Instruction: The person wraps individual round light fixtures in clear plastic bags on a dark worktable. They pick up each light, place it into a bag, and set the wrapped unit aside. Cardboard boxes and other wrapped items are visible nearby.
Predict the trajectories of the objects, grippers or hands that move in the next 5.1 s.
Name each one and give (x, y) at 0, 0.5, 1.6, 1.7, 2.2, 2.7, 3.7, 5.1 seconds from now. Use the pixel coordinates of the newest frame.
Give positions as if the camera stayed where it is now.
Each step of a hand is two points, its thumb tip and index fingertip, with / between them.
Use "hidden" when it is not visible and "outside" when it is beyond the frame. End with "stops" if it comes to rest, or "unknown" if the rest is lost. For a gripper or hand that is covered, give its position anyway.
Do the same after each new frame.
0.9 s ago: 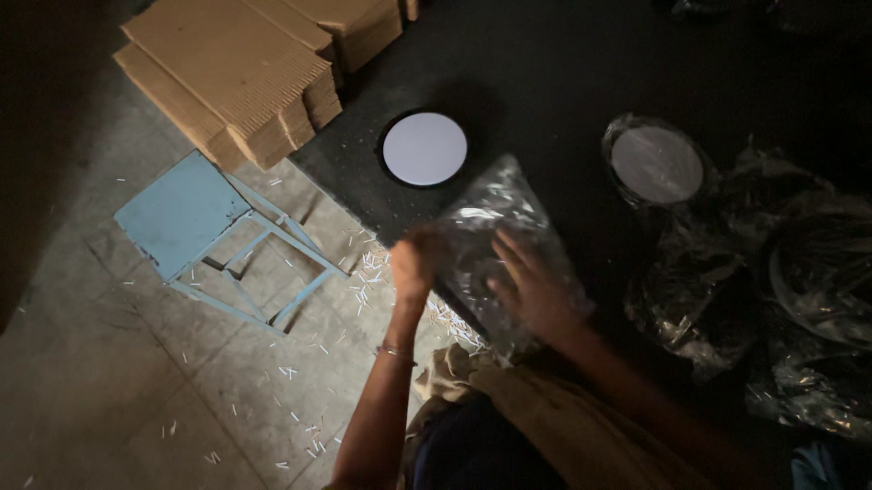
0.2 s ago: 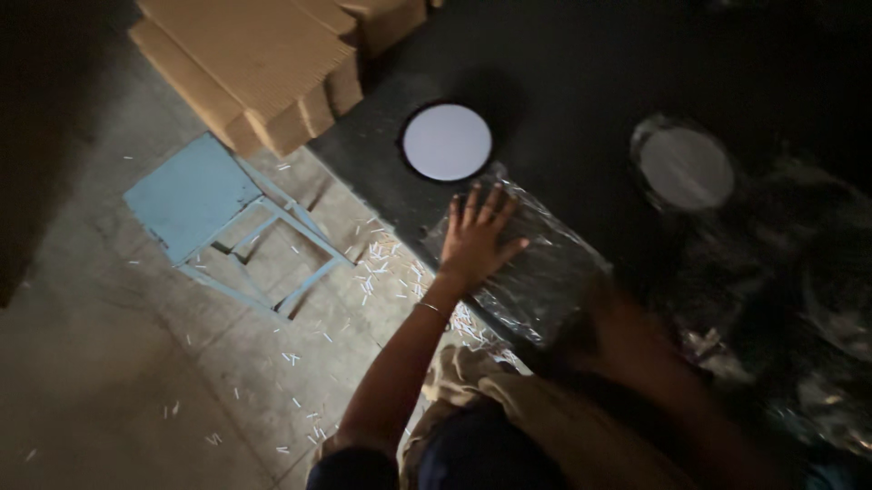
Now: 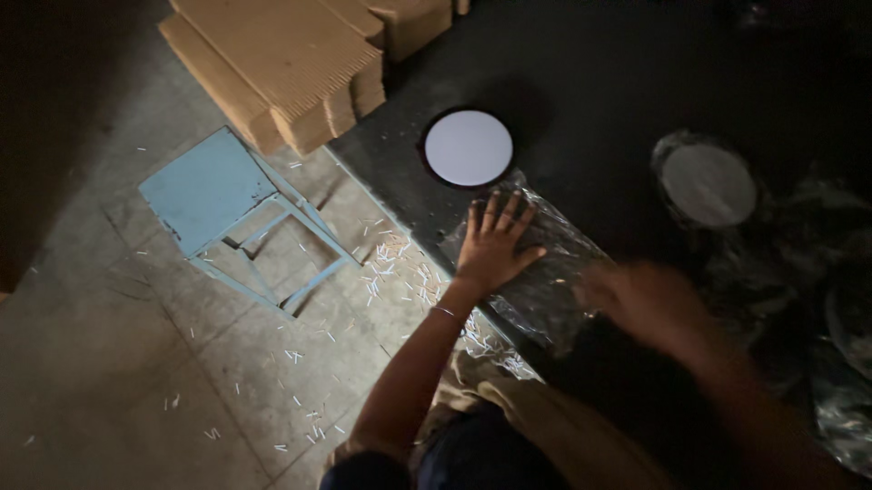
round black light fixture with white face: (469, 148) (458, 137) (620, 341) (601, 319) (556, 281) (545, 262) (590, 365) (581, 383)
clear plastic bag: (531, 267) (536, 274) (559, 260) (562, 261) (547, 266) (545, 257) (589, 335) (588, 372)
left hand: (544, 251)/(532, 201) (539, 247)/(525, 202) (582, 323)/(605, 288) (598, 326)/(610, 295) (605, 383)/(619, 321) (562, 292)/(591, 292) (552, 255)/(578, 282) (602, 340)/(585, 315)
right hand: (590, 300)/(594, 290) (500, 161)/(480, 137) (677, 335)/(667, 328) (656, 326)/(636, 331) (596, 288)/(601, 273) (586, 300)/(588, 288) (630, 335)/(607, 319) (614, 334)/(593, 335)

